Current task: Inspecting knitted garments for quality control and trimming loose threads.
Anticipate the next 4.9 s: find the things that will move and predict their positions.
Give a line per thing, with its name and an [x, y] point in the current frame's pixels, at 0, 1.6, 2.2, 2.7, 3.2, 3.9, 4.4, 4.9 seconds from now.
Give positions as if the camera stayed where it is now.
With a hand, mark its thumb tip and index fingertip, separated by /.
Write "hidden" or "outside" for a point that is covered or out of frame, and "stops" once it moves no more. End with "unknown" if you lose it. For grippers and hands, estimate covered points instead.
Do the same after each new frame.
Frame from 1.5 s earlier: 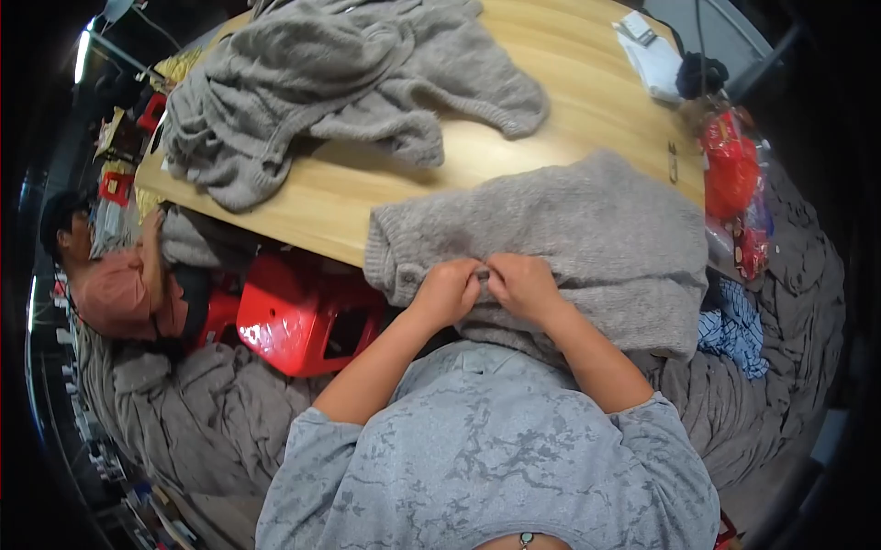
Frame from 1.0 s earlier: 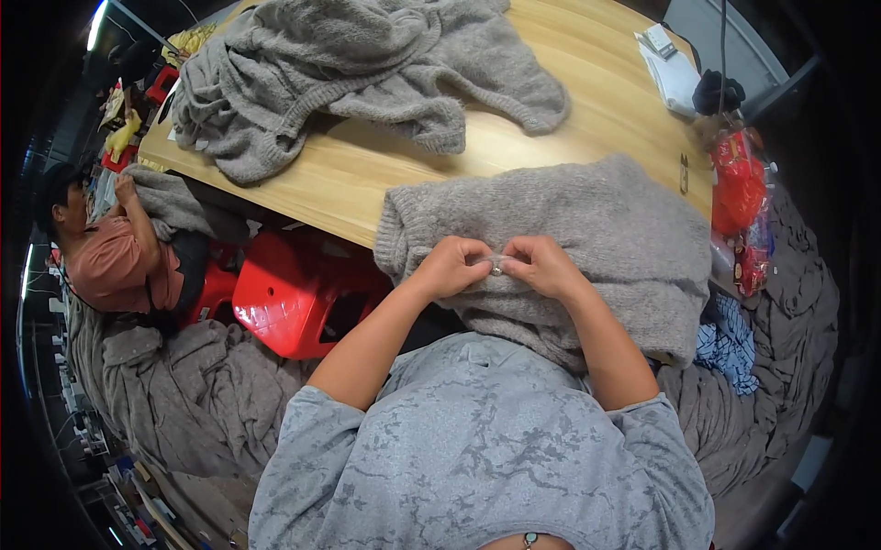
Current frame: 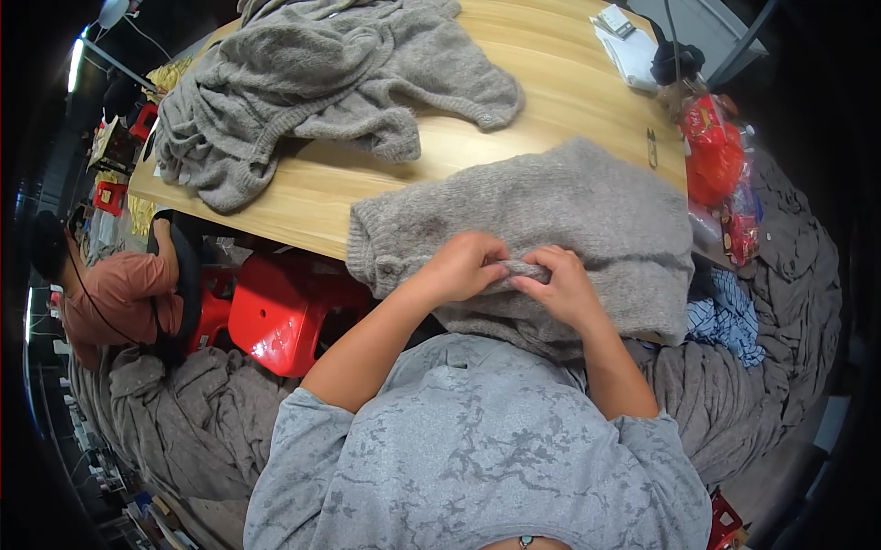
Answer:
grey knitted cardigan: [544, 231] [552, 227] [545, 225] [568, 232] [576, 240] [576, 244] [564, 231] [535, 229]
left hand: [505, 273]/[503, 262] [506, 278]/[498, 274] [488, 285]/[493, 273] [477, 283]/[484, 272] [468, 267]/[477, 253] [468, 262]/[471, 259] [488, 274]/[495, 264] [495, 272]/[500, 268]
right hand: [519, 282]/[527, 265] [512, 276]/[516, 266] [516, 269]/[519, 264] [491, 268]/[495, 267] [481, 259]/[488, 261] [486, 269]/[490, 264] [509, 272]/[511, 269] [519, 266]/[514, 266]

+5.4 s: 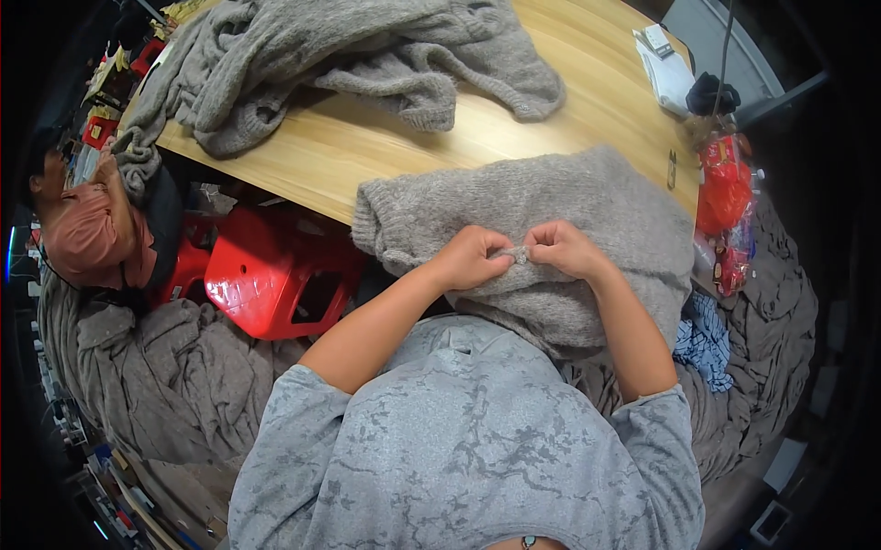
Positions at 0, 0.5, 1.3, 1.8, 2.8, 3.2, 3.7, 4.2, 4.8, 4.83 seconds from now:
grey knitted cardigan: [548, 227] [548, 228] [548, 228] [543, 231] [805, 374] hidden hidden hidden hidden hidden
grey knitted cardigan: hidden hidden hidden [338, 2] [338, 2] [338, 2] outside outside [502, 134] [506, 135]
left hand: [508, 261]/[508, 260] [507, 254]/[508, 254] [510, 252]/[506, 250] [399, 252]/[366, 223] [377, 189]/[382, 186] [411, 160]/[413, 156] [414, 57]/[401, 15] [510, 126]/[520, 125] [547, 202]/[564, 194] [533, 198]/[544, 189]
right hand: [527, 255]/[530, 260] [524, 252]/[528, 257] [519, 259]/[523, 252] [484, 276]/[474, 231] [783, 489]/[774, 498] [674, 401]/[679, 403] [654, 331]/[661, 316] [615, 244]/[603, 237] [601, 319]/[600, 299] [620, 326]/[618, 310]

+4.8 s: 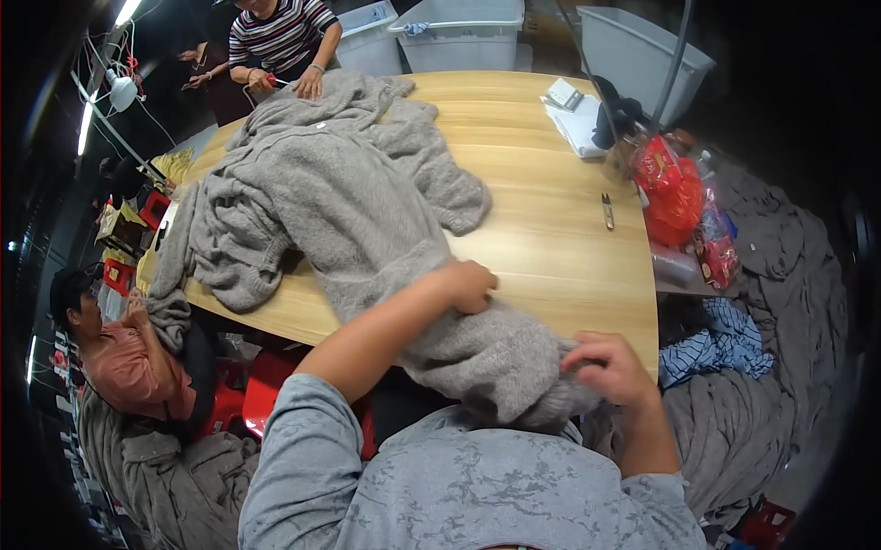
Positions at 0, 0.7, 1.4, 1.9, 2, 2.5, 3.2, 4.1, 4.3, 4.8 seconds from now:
grey knitted cardigan: [406, 268] [519, 302] [512, 105] [515, 269] [497, 272] [479, 263] [504, 282] [527, 278] [507, 292] [503, 289]
left hand: [481, 295]/[492, 285] [479, 240]/[491, 221] unknown
right hand: [569, 373]/[566, 361] [656, 344]/[674, 333] outside [445, 367]/[430, 341] [459, 386]/[448, 357] [571, 284]/[560, 255] [662, 337]/[655, 320] [667, 156]/[660, 145] [609, 168]/[607, 159] [613, 230]/[607, 214]

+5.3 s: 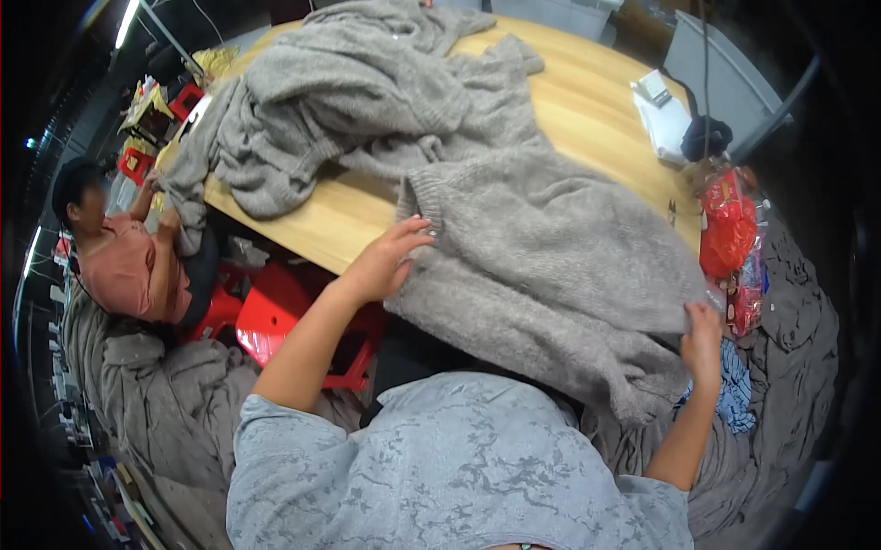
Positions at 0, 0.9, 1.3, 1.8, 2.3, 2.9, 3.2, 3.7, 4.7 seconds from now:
grey knitted cardigan: [544, 275] [532, 266] [542, 271] [537, 277] [536, 269] [533, 267] stops
small thread snips: [672, 212] [672, 212] [672, 212] [672, 210] [523, 287] [484, 288] [493, 285] [502, 294] [447, 269]
left hand: [410, 258]/[425, 240] [436, 293]/[435, 276] [486, 296]/[486, 287] [494, 282]/[483, 282] [483, 293]/[479, 295] [482, 292]/[480, 295] [488, 304]/[484, 306] [475, 260]/[476, 255] [445, 267]/[443, 270]
right hand: [695, 337]/[693, 306] [552, 281]/[553, 278] [674, 218]/[681, 220] [675, 218]/[677, 214] [543, 290]/[544, 277] [505, 294]/[524, 285] [512, 287]/[532, 283] [532, 292]/[551, 291] [468, 273]/[488, 273]

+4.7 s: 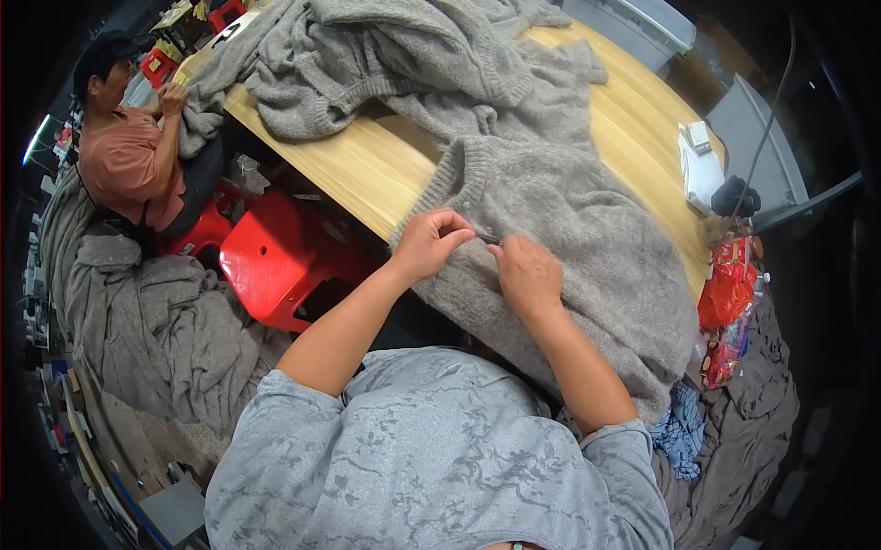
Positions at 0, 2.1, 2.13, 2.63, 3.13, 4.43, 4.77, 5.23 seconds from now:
small thread snips: [489, 239] [677, 240] stops
left hand: [473, 239]/[469, 241] [437, 242]/[441, 233] [437, 239]/[443, 229] [455, 230]/[460, 219] [450, 228]/[455, 216] [453, 224]/[452, 221] [454, 226]/[451, 223] [447, 225]/[444, 220]
right hand: [494, 251]/[513, 256] [485, 215]/[487, 205] [487, 208]/[490, 200] [464, 217]/[469, 213] [456, 218]/[462, 215] [463, 223]/[466, 214] [465, 222]/[465, 222] [456, 223]/[458, 225]

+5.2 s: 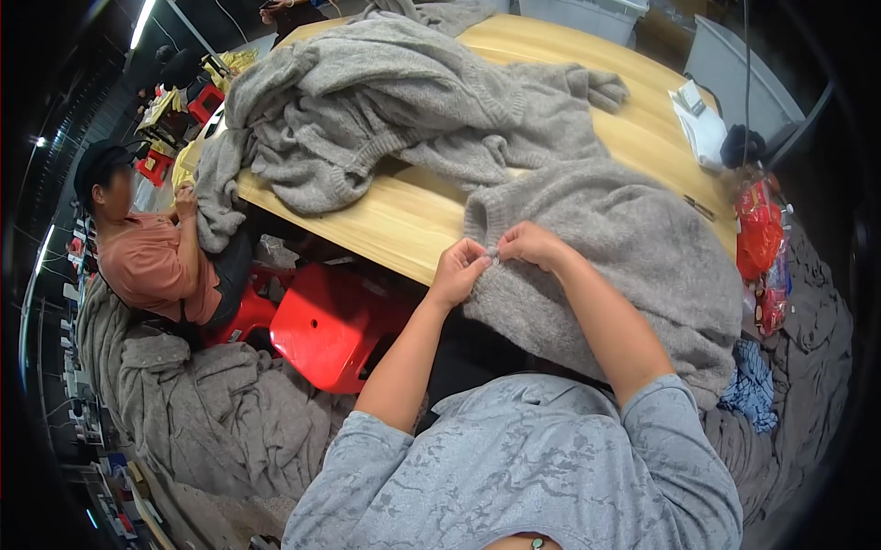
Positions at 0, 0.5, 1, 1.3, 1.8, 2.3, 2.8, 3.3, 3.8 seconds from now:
left hand: [489, 260]/[485, 255] [482, 252]/[478, 241] [494, 253]/[500, 239] [526, 275]/[530, 265] [523, 273]/[519, 275] [525, 278]/[523, 275] [522, 286]/[521, 278] [519, 285]/[525, 274] [520, 284]/[528, 269]
right hand: [497, 255]/[499, 257] [490, 266]/[496, 254] [555, 290]/[560, 283] [549, 286]/[555, 280] [530, 284]/[535, 274] [531, 284]/[535, 275] [541, 274]/[540, 267] [531, 270]/[534, 271] [529, 270]/[535, 275]

